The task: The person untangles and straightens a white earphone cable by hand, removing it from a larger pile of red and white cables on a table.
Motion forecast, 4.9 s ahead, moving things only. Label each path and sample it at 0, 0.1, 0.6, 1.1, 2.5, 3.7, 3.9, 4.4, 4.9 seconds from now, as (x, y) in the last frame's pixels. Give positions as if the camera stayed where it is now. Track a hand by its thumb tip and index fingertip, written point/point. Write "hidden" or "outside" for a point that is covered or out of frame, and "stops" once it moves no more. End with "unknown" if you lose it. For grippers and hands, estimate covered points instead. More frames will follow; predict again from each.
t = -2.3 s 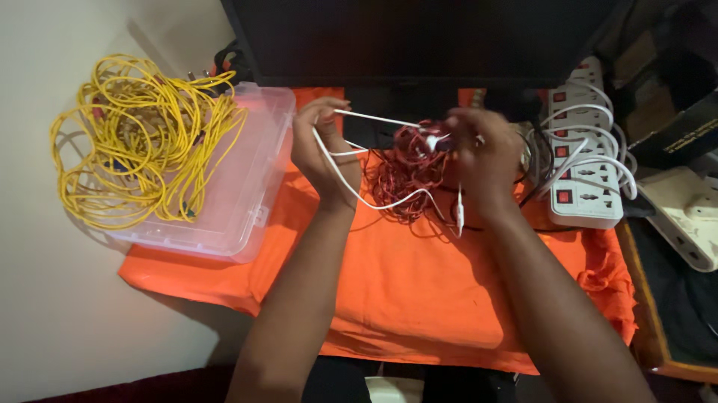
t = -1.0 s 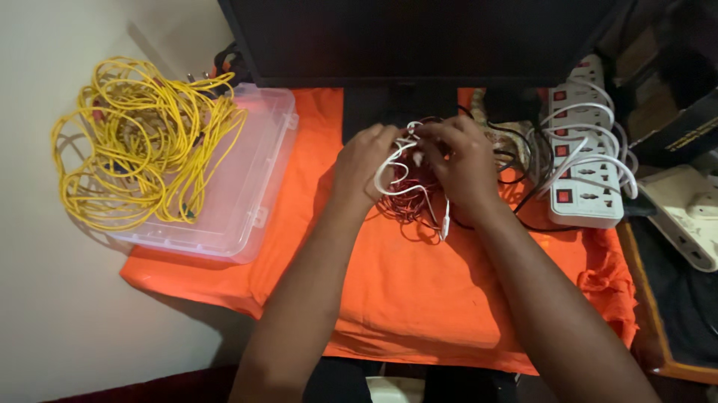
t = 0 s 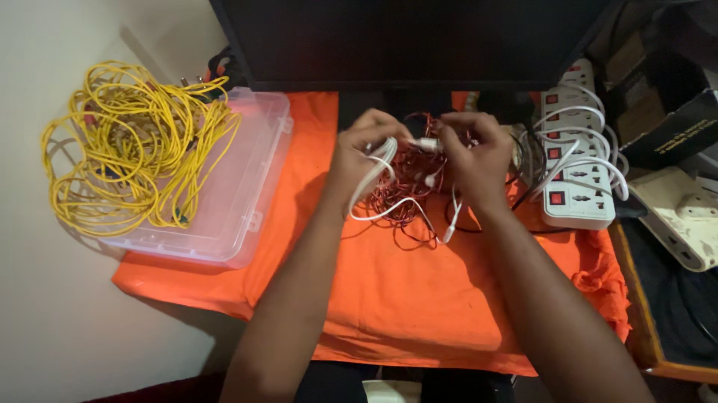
white earphone cable: (384, 170) (365, 162) (378, 158) (393, 172) (427, 182) (423, 182) (395, 222) (411, 195) (401, 211)
left hand: (404, 143)/(407, 127) (385, 124)/(388, 117) (403, 132)/(397, 119) (398, 153)/(398, 113) (400, 120)/(394, 111) (377, 135)/(384, 138) (381, 120)/(397, 112) (406, 143)/(413, 134) (379, 134)/(394, 152)
right hand: (441, 126)/(443, 119) (442, 126)/(444, 119) (403, 160)/(407, 132) (418, 154)/(406, 133) (479, 104)/(465, 102) (440, 134)/(432, 132) (403, 175)/(392, 169) (467, 125)/(451, 137) (421, 159)/(413, 167)

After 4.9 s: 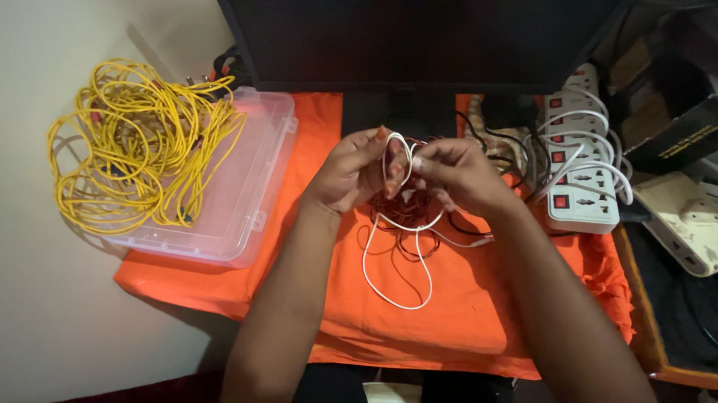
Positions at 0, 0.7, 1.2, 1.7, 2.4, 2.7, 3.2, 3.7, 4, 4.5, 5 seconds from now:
white earphone cable: (402, 213) (424, 187) (420, 182) (396, 179) (422, 172) (401, 178) (403, 159) (434, 178) (403, 150) (420, 158) (361, 131)
left hand: (380, 136)/(395, 153) (390, 125)/(393, 146) (401, 139)/(396, 168) (343, 105)/(373, 112) (357, 110)/(368, 144) (371, 115)/(398, 114) (362, 116)/(377, 159) (412, 142)/(411, 148) (363, 113)/(385, 149) (409, 143)/(398, 159) (324, 105)/(351, 110)
right hand: (421, 161)/(414, 168) (433, 137)/(438, 114) (448, 129)/(441, 130) (391, 179)/(380, 182) (417, 159)/(411, 155) (396, 192)/(378, 177) (433, 149)/(423, 142) (450, 169)/(424, 165) (428, 149)/(420, 158) (439, 150)/(424, 165) (393, 186)/(372, 176)

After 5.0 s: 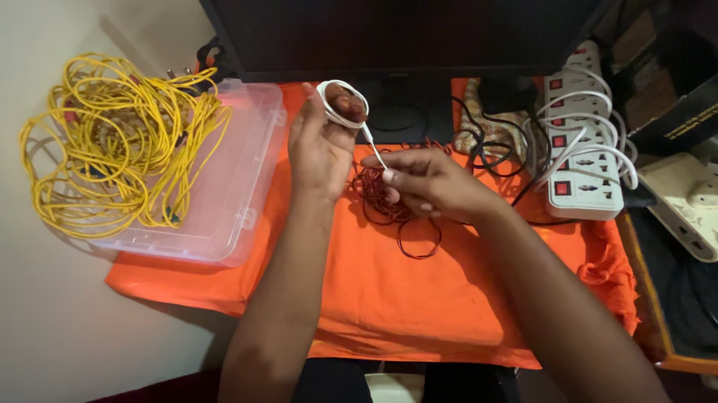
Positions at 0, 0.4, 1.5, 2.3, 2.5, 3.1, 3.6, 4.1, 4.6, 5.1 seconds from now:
white earphone cable: (352, 116) (392, 141) (368, 97) (364, 106) (368, 117) (365, 107) (340, 123) (344, 125) (339, 118) (348, 128)
tangled red cable bundle: (390, 188) (390, 188) (382, 184) (363, 175) (372, 179) (390, 160) (382, 163) stops
left hand: (311, 89)/(340, 94) (408, 128)/(394, 144) (382, 120)/(375, 95) (371, 112)/(369, 110) (380, 116)/(373, 119) (372, 114)/(368, 111) (312, 102)/(309, 134) (318, 106)/(316, 134) (351, 97)/(331, 137) (345, 114)/(334, 133)
right hand: (388, 174)/(366, 164) (413, 144)/(409, 158) (413, 147)/(410, 138) (411, 139)/(412, 112) (384, 180)/(399, 109) (412, 139)/(430, 90) (409, 149)/(417, 104) (414, 140)/(423, 116) (408, 140)/(413, 136) (399, 154)/(411, 138)

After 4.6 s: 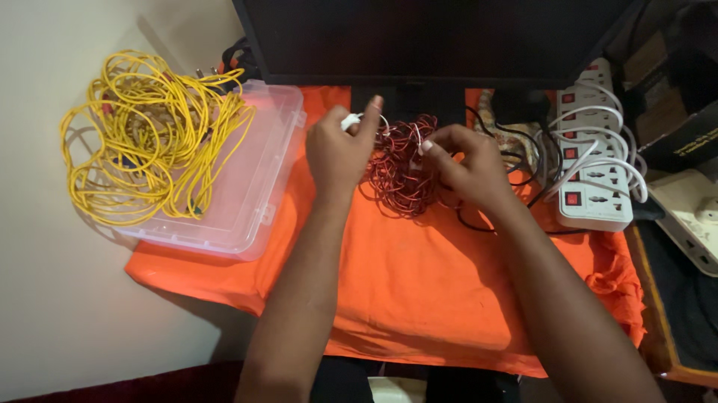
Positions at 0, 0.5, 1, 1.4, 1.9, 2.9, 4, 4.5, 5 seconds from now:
white earphone cable: (361, 123) (369, 133) (392, 142) (408, 142) (413, 152) (406, 157) (389, 166) (389, 173) (390, 167)
tangled red cable bundle: (402, 168) (405, 167) (411, 169) (415, 173) (415, 180) (415, 176) (417, 181) stops
left hand: (375, 103)/(353, 141) (367, 120)/(355, 137) (409, 129)/(395, 113) (409, 144)/(408, 135) (412, 149)/(419, 137) (401, 136)/(400, 127) (404, 139)/(403, 135) (407, 143)/(410, 142) (402, 133)/(404, 131)
right hand: (426, 148)/(431, 145) (418, 161)/(429, 146) (457, 121)/(457, 112) (461, 119)/(470, 104) (449, 128)/(454, 116) (434, 142)/(439, 127) (444, 154)/(433, 122) (426, 152)/(430, 138) (430, 153)/(436, 139)

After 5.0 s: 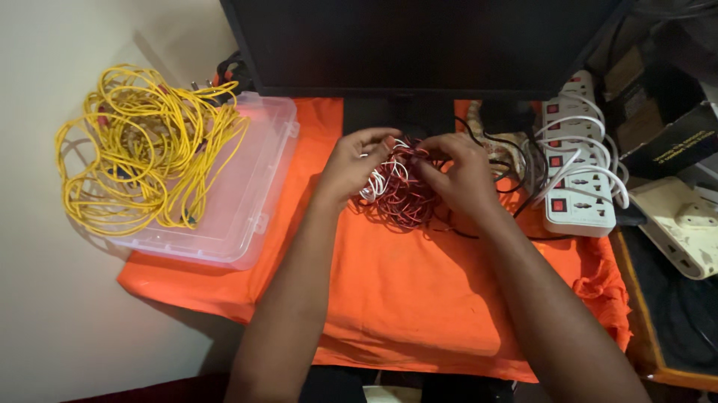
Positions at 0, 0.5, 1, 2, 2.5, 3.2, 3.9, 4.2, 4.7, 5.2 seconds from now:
white earphone cable: (381, 175) (384, 171) (369, 156) (381, 167) (381, 168) (382, 164) (379, 160) (383, 165) (403, 159) (395, 177)
tangled red cable bundle: (404, 193) (401, 193) (394, 192) (391, 198) (391, 200) (393, 196) (394, 191) (393, 198) (399, 196) (401, 198)
left hand: (391, 142)/(394, 140) (390, 137)/(391, 140) (369, 119)/(373, 120) (388, 138)/(389, 133) (393, 136)/(398, 135) (387, 127)/(389, 131) (384, 120)/(387, 120) (393, 130)/(394, 124) (401, 144)/(392, 139) (413, 152)/(409, 157)
right hand: (419, 161)/(424, 147) (417, 162)/(413, 148) (410, 180)/(410, 157) (411, 165)/(409, 151) (401, 167)/(406, 156) (419, 155)/(407, 156) (427, 136)/(448, 127) (403, 163)/(402, 155) (429, 138)/(428, 135) (417, 151)/(415, 143)

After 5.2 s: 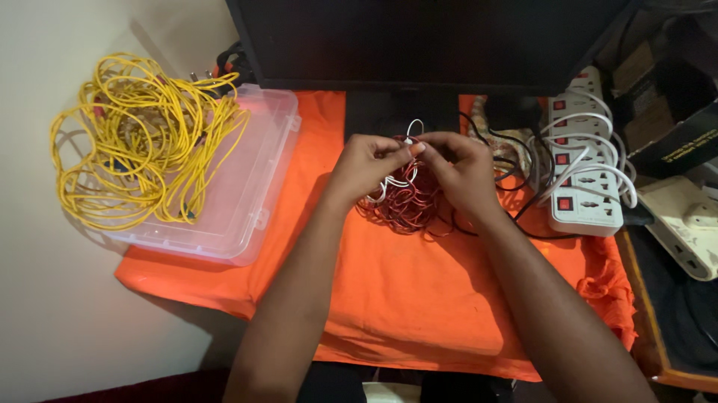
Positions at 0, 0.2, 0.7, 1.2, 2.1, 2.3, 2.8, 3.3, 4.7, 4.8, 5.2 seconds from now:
white earphone cable: (398, 174) (394, 174) (396, 175) (395, 172) (427, 140) (449, 141) (422, 134) (409, 161) (395, 154) (397, 152) (363, 133)
left hand: (417, 148)/(413, 154) (414, 146)/(415, 143) (418, 150)/(427, 143) (418, 143)/(422, 134) (426, 164)/(413, 138) (430, 181)/(415, 165) (413, 150)/(408, 144) (395, 178)/(388, 162) (406, 138)/(402, 125) (403, 132)/(399, 119) (337, 103)/(327, 93)
right hand: (421, 148)/(419, 139) (424, 144)/(433, 132) (440, 143)/(438, 130) (432, 140)/(426, 135) (461, 122)/(455, 117) (477, 114)/(478, 101) (460, 137)/(451, 126) (439, 140)/(443, 131) (421, 153)/(424, 137) (420, 153)/(425, 136) (425, 152)/(431, 142)

